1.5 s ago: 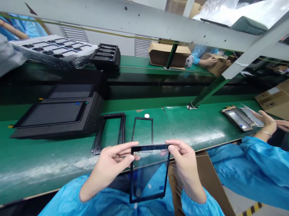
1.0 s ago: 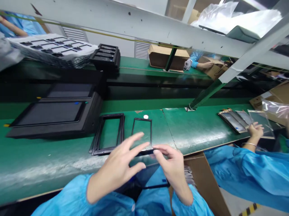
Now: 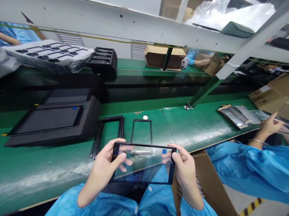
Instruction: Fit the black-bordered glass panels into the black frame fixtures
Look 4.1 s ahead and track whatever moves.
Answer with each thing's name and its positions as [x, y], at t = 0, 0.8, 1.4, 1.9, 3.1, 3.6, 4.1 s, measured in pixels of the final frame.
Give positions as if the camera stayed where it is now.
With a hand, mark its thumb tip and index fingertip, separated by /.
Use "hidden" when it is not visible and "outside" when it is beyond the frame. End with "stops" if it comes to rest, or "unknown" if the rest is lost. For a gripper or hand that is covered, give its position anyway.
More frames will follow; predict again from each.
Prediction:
black-bordered glass panel in frame: [144, 164] [142, 173] [141, 179] [142, 180] [129, 149] hidden hidden
left hand: [126, 150]/[122, 139] [141, 156]/[148, 152] [135, 153]/[139, 149] [142, 171]/[148, 151] [115, 138]/[117, 119] unknown
right hand: [171, 150]/[166, 147] [155, 156]/[148, 148] [161, 150]/[153, 156] [147, 155]/[144, 160] [161, 140]/[159, 132] unknown

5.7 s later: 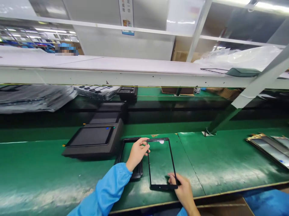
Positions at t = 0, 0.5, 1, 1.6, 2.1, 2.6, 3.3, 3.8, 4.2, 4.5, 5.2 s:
black rectangular frame fixture: [162, 164] [154, 161] [154, 161] [154, 161] [154, 161] [154, 161] [176, 189] [165, 178] [162, 180] [164, 187] [168, 188]
black-bordered glass panel: hidden hidden hidden hidden hidden [222, 162] [222, 162] [217, 167] [212, 185] [184, 194] [171, 196]
stack of black foam trays: [97, 131] [97, 131] [97, 131] [94, 136] [82, 135] [86, 130] stops
left hand: [150, 145]/[149, 140] [131, 148]/[133, 139] [51, 160]/[63, 153] [45, 163]/[60, 154] [38, 157]/[43, 154] unknown
right hand: [170, 175]/[167, 175] [174, 166]/[172, 161] [121, 122]/[122, 122] [107, 124]/[109, 125] [107, 121]/[109, 121] [162, 177]/[161, 168] outside/[181, 212] [206, 178]/[210, 167] [219, 201]/[211, 189] [194, 196]/[196, 181] [179, 196]/[182, 182]

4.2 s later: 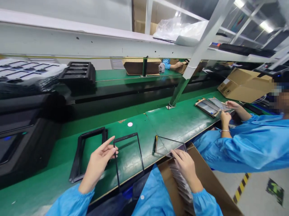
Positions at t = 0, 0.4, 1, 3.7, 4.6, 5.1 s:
black rectangular frame fixture: [129, 162] [129, 168] [128, 169] [120, 170] [123, 172] [123, 172]
black-bordered glass panel: [171, 148] [146, 166] [135, 172] [135, 175] [134, 177] [133, 178]
left hand: [117, 147]/[115, 139] [116, 151]/[117, 146] [115, 160]/[117, 149] [108, 162]/[114, 156] [110, 163]/[111, 152] [109, 163]/[110, 151]
right hand: [176, 156]/[171, 150] [157, 162]/[158, 150] [145, 168]/[148, 155] [144, 175]/[149, 159] unknown

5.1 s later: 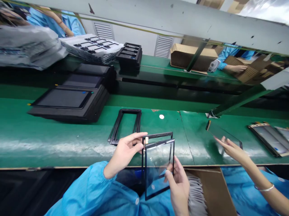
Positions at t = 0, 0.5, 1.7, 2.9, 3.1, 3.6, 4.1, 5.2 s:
black rectangular frame fixture: [157, 160] [157, 163] [157, 163] [153, 172] [153, 174] [150, 162] [151, 163] [150, 177]
black-bordered glass panel: [159, 169] [159, 166] [158, 165] [153, 172] [153, 174] [150, 162] [151, 163] [150, 177]
left hand: [145, 144]/[147, 134] [147, 147]/[149, 137] [146, 145]/[147, 134] [142, 152]/[146, 144] [148, 164]/[157, 146] [141, 147]/[137, 137] [139, 145]/[137, 133] [149, 152]/[151, 149]
right hand: [167, 169]/[174, 157] [167, 168]/[174, 155] [166, 166]/[173, 155] [168, 151]/[166, 149] [158, 153]/[156, 149] [181, 152]/[173, 161] [178, 156]/[175, 152] [173, 153]/[165, 157]

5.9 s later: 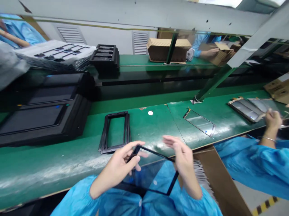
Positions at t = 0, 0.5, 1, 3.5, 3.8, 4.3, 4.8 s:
black rectangular frame fixture: [148, 171] [151, 161] [139, 176] [28, 119] stops
black-bordered glass panel: [148, 171] [151, 161] [139, 176] [28, 119] stops
black-bordered glass panel: [199, 122] [199, 122] [199, 122] [189, 149] [156, 159] [153, 161] [151, 161]
black rectangular frame fixture: [116, 131] [116, 131] [116, 131] [116, 130] [136, 145] [144, 152] [146, 157]
left hand: [142, 156]/[145, 143] [136, 148]/[137, 136] [152, 160]/[157, 149] [106, 113]/[106, 110] [117, 131]/[118, 120] [128, 144]/[130, 133] [132, 148]/[132, 136]
right hand: [169, 143]/[163, 142] [170, 148]/[167, 146] [156, 157]/[152, 151] [189, 147]/[196, 137] [164, 150]/[168, 136] [161, 154]/[166, 140] [159, 154]/[164, 140]

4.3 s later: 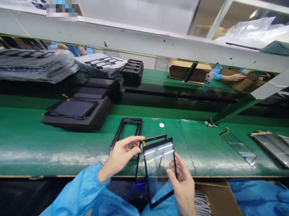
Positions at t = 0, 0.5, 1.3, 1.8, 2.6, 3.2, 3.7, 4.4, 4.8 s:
black-bordered glass panel: [160, 172] [158, 171] [157, 174] [159, 178] [158, 172] [156, 169] [158, 177] [157, 179] [156, 167]
black rectangular frame fixture: [151, 161] [153, 166] [149, 159] [150, 163] [154, 168] [156, 170] [156, 182] [155, 183] [151, 172]
left hand: [141, 148]/[144, 138] [144, 153]/[145, 142] [142, 150]/[149, 152] [141, 150]/[144, 140] [145, 153]/[146, 143] [145, 151]/[145, 141] [146, 160]/[148, 150] [150, 172]/[158, 158] [141, 155]/[137, 146]
right hand: [168, 168]/[174, 155] [166, 167]/[173, 155] [165, 172]/[172, 159] [168, 174]/[173, 162] [167, 171]/[173, 158] [164, 170]/[172, 158] [176, 159]/[173, 153] [164, 162]/[161, 152] [180, 160]/[174, 170]

